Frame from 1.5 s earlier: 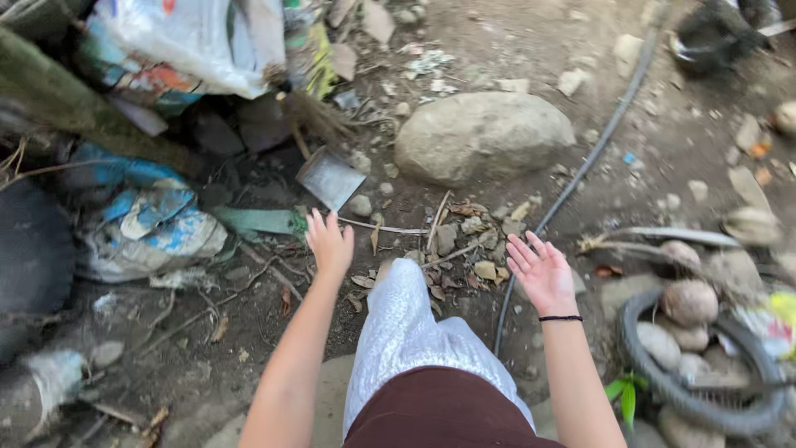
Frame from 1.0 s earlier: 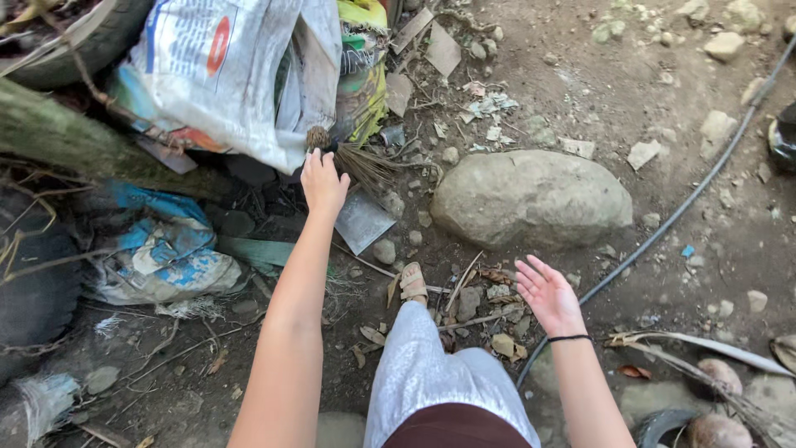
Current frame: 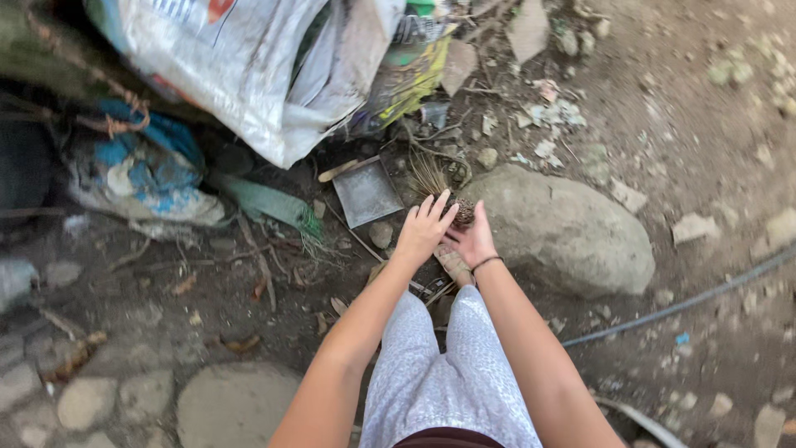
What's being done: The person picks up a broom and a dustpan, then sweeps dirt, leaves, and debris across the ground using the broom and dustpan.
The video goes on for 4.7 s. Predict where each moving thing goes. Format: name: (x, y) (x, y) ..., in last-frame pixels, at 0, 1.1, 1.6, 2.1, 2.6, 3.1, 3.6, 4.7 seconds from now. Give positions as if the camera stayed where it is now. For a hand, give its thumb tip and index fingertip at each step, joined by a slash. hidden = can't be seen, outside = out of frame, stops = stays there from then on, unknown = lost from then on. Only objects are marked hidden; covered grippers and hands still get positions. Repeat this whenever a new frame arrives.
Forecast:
short stick broom with black binding: (442, 189) (494, 192) (400, 246) (267, 291) (128, 343) outside outside outside
metal dustpan with long wooden handle: (366, 193) (378, 216) (352, 354) (324, 400) (195, 395) (87, 430) outside outside
left hand: (441, 227)/(455, 207) (326, 338)/(314, 335) outside outside outside outside outside outside
right hand: (477, 203)/(455, 210) (546, 210)/(522, 210) (418, 247)/(414, 255) (285, 314)/(276, 309) (121, 387)/(124, 376) outside outside outside

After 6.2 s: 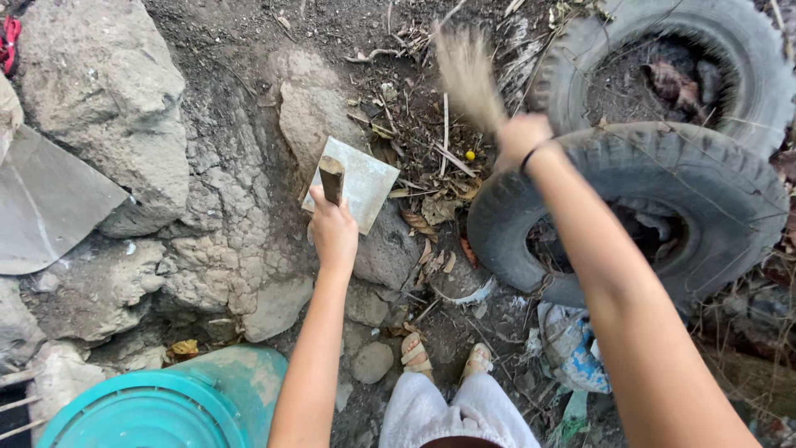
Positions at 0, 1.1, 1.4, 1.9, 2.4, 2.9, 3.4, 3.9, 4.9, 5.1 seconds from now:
short stick broom with black binding: (475, 90) (478, 118) (447, 64) (458, 85) (490, 115) (455, 192) (475, 230) (430, 139) (491, 278) (503, 292)
metal dustpan with long wooden handle: (356, 184) (355, 177) (361, 175) (358, 178) (358, 178) (348, 204) (350, 260) (336, 283) (390, 394) (375, 416)
pile of dry leaves and twigs: (435, 180) (430, 177) (432, 180) (432, 180) (436, 179) (423, 214) (429, 250) (417, 223) stops
left hand: (345, 198)/(325, 188) (329, 191)/(301, 174) (340, 189)/(320, 175) (346, 179)/(328, 170) (342, 179)/(321, 163) (302, 233)/(298, 232) (305, 279)/(297, 276) (295, 310)/(286, 309) (350, 438)/(344, 442) outside
right hand: (503, 166)/(513, 141) (541, 150)/(524, 120) (499, 142)/(488, 114) (476, 168)/(475, 146) (571, 169)/(544, 139) (509, 267)/(501, 244) (540, 304)/(540, 278) (466, 205)/(465, 177) (542, 327)/(531, 292) (573, 346)/(557, 300)

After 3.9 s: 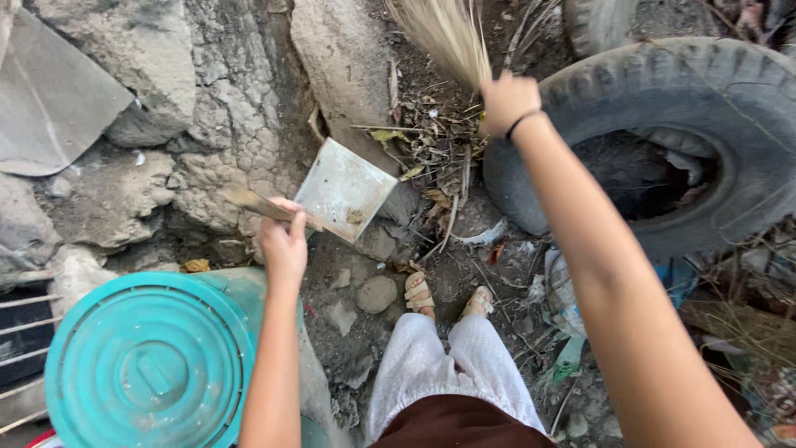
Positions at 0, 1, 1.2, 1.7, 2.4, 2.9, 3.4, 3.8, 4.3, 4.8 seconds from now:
short stick broom with black binding: (454, 44) (505, 202) (517, 214) (413, 137) (390, 215) (424, 241) (394, 184) (444, 324) (454, 321) (409, 373)
metal dustpan with long wooden handle: (345, 190) (392, 307) (377, 325) (307, 263) (297, 251) (295, 248) (306, 250) (328, 260) (338, 281) (331, 310)
pile of dry leaves and twigs: (435, 156) (435, 156) (435, 156) (409, 168) (437, 151) (467, 151) (459, 191) (491, 251) (479, 307) (466, 307)
left hand: (302, 214)/(293, 211) (352, 343)/(346, 345) (334, 359)/(328, 363) (262, 294)/(252, 299) (220, 266)/(208, 261) (220, 263)/(207, 258) (228, 263)/(215, 260) (254, 263)/(243, 257) (253, 293)/(241, 288) (234, 330)/(220, 332)
right hand: (486, 123)/(489, 91) (552, 256)/(544, 221) (583, 271)/(572, 227) (426, 159)/(415, 162) (365, 250)/(365, 245) (413, 299)/(407, 296) (371, 223)/(367, 230) (414, 359)/(412, 359) (438, 356)/(433, 354) (394, 410)/(384, 412)

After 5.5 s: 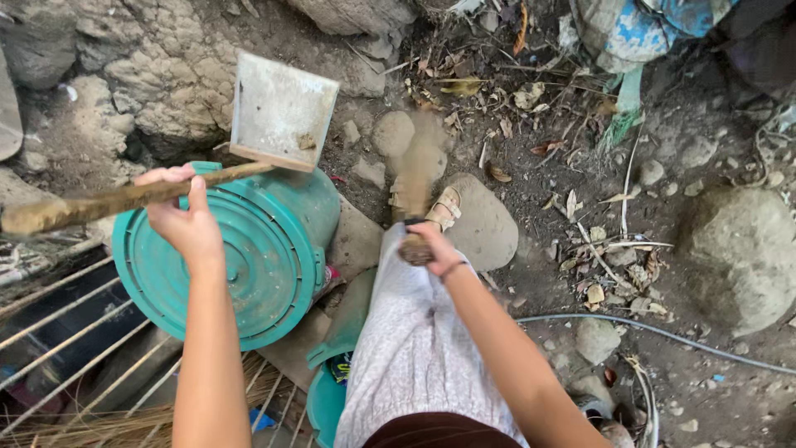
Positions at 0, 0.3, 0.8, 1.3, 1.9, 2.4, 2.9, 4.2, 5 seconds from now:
short stick broom with black binding: (418, 187) (410, 188) (484, 159) (456, 132) (521, 157) (534, 172) (518, 188) (544, 142) (548, 183)
metal dustpan with long wooden handle: (284, 112) (268, 79) (282, 86) (341, 95) (377, 97) (409, 101) (429, 98) (440, 103) (408, 100)
pile of dry leaves and twigs: (485, 97) (485, 97) (485, 97) (509, 87) (556, 102) (568, 136) stops
left hand: (200, 180)/(178, 178) (188, 153)/(164, 153) (218, 163)/(201, 164) (275, 159)/(261, 158) (313, 153)/(303, 147) (337, 146)/(330, 139) (357, 141)/(350, 133) (368, 148)/(362, 142) (328, 149)/(315, 146)
right hand: (412, 225)/(410, 227) (403, 210)/(401, 219) (441, 176)/(441, 170) (440, 149)/(427, 158) (493, 163)/(491, 165) (506, 178)/(500, 178) (480, 200)/(472, 201) (523, 129)/(511, 128) (556, 214)/(544, 209)

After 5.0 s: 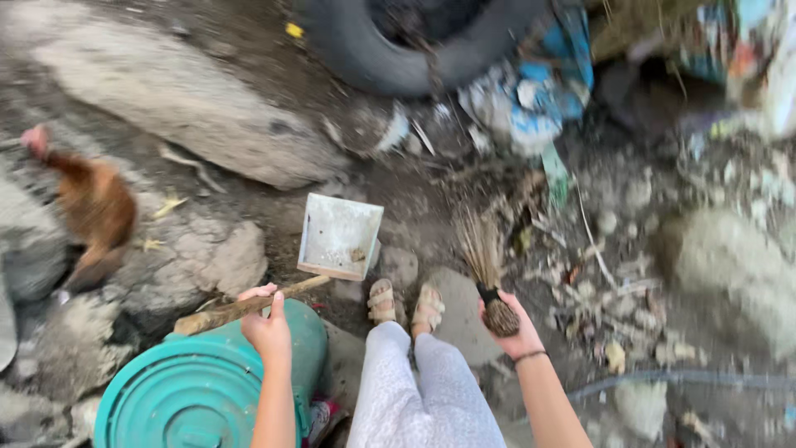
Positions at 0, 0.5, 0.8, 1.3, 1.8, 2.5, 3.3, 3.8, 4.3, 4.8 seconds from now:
short stick broom with black binding: (486, 268) (421, 224) (204, 142) (248, 59) (228, 141) (161, 68) (280, 161) (332, 156) (337, 172) (123, 50)
metal dustpan with long wooden handle: (340, 236) (223, 238) (179, 215) (140, 167) (122, 144) (111, 138) (134, 141) (137, 128) (160, 140) (106, 142)
small round yellow fruit: (294, 30) (294, 30) (294, 30) (310, 85) (328, 147) (439, 174) stops
left hand: (279, 294)/(266, 295) (177, 304)/(163, 308) (154, 265)/(143, 269) (94, 232)/(79, 232) (75, 202)/(59, 202) (65, 193)/(47, 191) (87, 189)/(69, 186) (77, 186)/(58, 184) (109, 181)/(93, 177) (80, 201)/(58, 199)
right hand: (503, 294)/(493, 291) (431, 245)/(432, 249) (232, 182)/(241, 184) (256, 119)/(263, 130) (226, 195)/(228, 205) (180, 136)/(188, 149) (274, 198)/(275, 208) (341, 198)/(342, 205) (353, 199)/(344, 205) (155, 83)/(157, 99)

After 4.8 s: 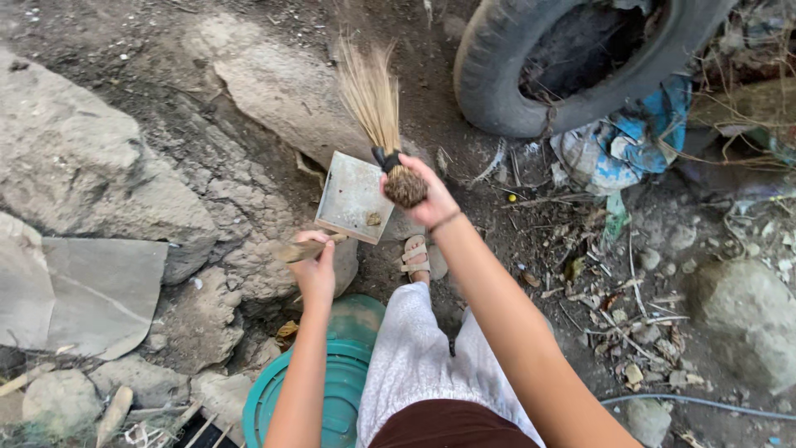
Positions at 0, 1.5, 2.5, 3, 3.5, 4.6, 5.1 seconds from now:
short stick broom with black binding: (382, 124) outside outside outside outside (654, 306) (655, 228)
metal dustpan with long wooden handle: (357, 198) (662, 330) (736, 331) (740, 289) (717, 324) (647, 339) (645, 338)
pile of dry leaves and twigs: (577, 248) (577, 248) (577, 248) (577, 248) (577, 248) (604, 262) (632, 287)
left hand: (331, 243)/(322, 242) (623, 319)/(628, 315) (718, 299)/(725, 298) (708, 299)/(709, 299) (712, 362)/(711, 364) (676, 374)/(674, 375) (675, 372)/(671, 374)
right hand: (406, 157)/(392, 162) outside outside outside outside (702, 322)/(682, 309) (700, 247)/(694, 234)

